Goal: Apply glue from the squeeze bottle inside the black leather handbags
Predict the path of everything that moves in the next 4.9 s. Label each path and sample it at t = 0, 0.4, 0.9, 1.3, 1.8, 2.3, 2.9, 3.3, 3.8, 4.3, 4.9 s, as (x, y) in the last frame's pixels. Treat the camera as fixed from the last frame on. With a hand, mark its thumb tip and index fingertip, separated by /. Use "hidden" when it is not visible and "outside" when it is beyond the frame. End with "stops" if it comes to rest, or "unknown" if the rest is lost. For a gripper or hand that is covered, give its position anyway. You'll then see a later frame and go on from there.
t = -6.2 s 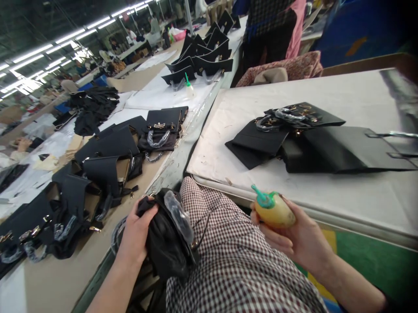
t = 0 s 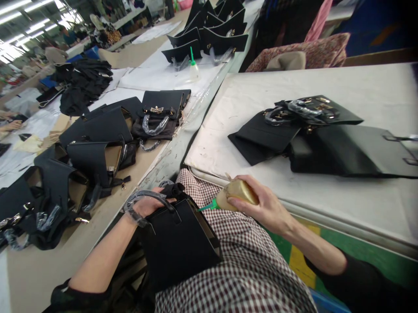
glue squeeze bottle with green nozzle: (235, 196) (237, 204) (242, 214) (245, 215) (254, 206) (246, 217) (252, 206) (255, 198) (230, 189) stops
black handbag with wrapped handles: (178, 243) (177, 244) (179, 243) (176, 241) (183, 251) (185, 267) (162, 242) (177, 224) stops
left hand: (176, 200)/(176, 199) (177, 201)/(176, 200) (177, 201)/(179, 197) (174, 203)/(172, 202) (163, 242)/(170, 252) (165, 286)/(179, 291) (143, 246)/(153, 241) (163, 250)/(183, 243) (163, 247)/(180, 243) (165, 247)/(182, 241) (169, 245)/(183, 243)
right hand: (227, 197)/(233, 185) (230, 206)/(235, 197) (235, 217)/(237, 207) (237, 216)/(242, 209) (249, 204)/(251, 200) (240, 219)/(242, 209) (251, 202)/(251, 202) (253, 194)/(254, 194) (223, 189)/(229, 183) (224, 189)/(231, 184) (226, 188)/(233, 190)

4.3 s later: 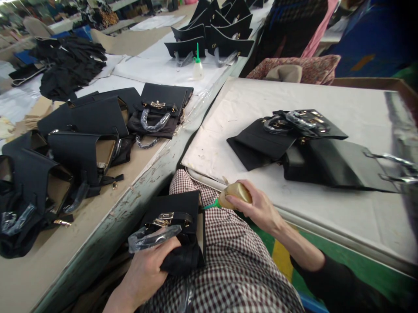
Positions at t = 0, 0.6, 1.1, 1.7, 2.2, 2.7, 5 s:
glue squeeze bottle with green nozzle: (234, 196) (233, 199) (238, 216) (246, 221) (256, 238) (252, 222) (274, 214)
left hand: (162, 256)/(181, 249) (166, 254)/(183, 251) (163, 255)/(181, 251) (166, 257)/(182, 258) (165, 258)/(181, 256) (168, 260)/(184, 258) (173, 200)/(172, 195)
right hand: (228, 195)/(233, 190) (230, 194)/(234, 196) (234, 208)/(236, 212) (241, 216)/(242, 215) (253, 233)/(249, 233) (245, 220)/(247, 218) (282, 200)/(270, 211)

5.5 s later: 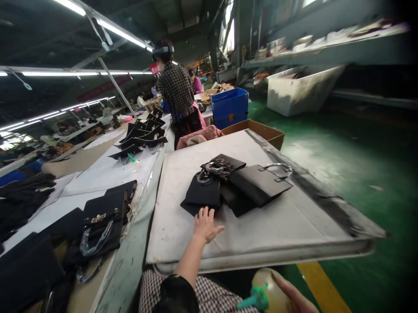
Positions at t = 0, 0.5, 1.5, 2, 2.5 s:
glue squeeze bottle with green nozzle: hidden hidden (250, 267) (255, 262) (260, 256)
black handbag with gold clasp: (227, 165) (227, 165) (208, 187) (204, 193) (187, 190)
small black handbag: (202, 195) (203, 191) (169, 222) (162, 225) (162, 225)
large black handbag: (253, 186) (253, 186) (232, 234) (224, 238) (224, 238)
left hand: (219, 227)/(214, 211) (226, 212)/(216, 189) (153, 255)/(170, 238) (182, 204)/(189, 193) (156, 180)/(157, 179)

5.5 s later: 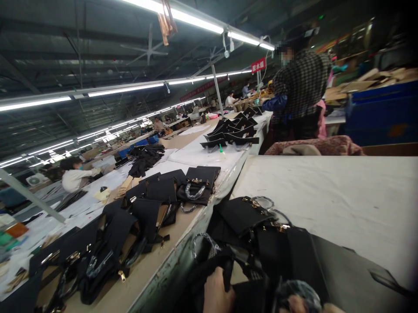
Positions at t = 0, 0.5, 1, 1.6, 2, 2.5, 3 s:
glue squeeze bottle with green nozzle: hidden hidden outside outside outside (280, 303) outside
black handbag with gold clasp: (238, 291) outside (221, 306) (251, 300) outside (220, 310) outside
left hand: (229, 290)/(227, 275) (200, 252)/(199, 250) (212, 251)/(213, 248) outside/(250, 292) outside (218, 310)/(233, 309) outside

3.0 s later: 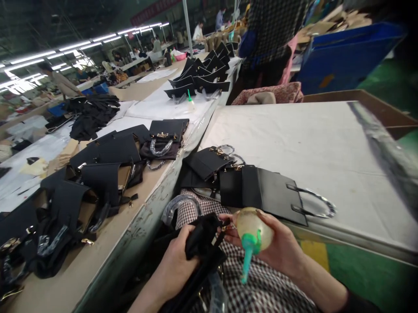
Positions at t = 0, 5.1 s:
glue squeeze bottle with green nozzle: (253, 230) (232, 200)
black handbag with gold clasp: (199, 252) (185, 251)
left hand: (200, 255)/(202, 238) (184, 208)/(184, 214)
right hand: (255, 212)/(239, 215) (226, 206)/(226, 192)

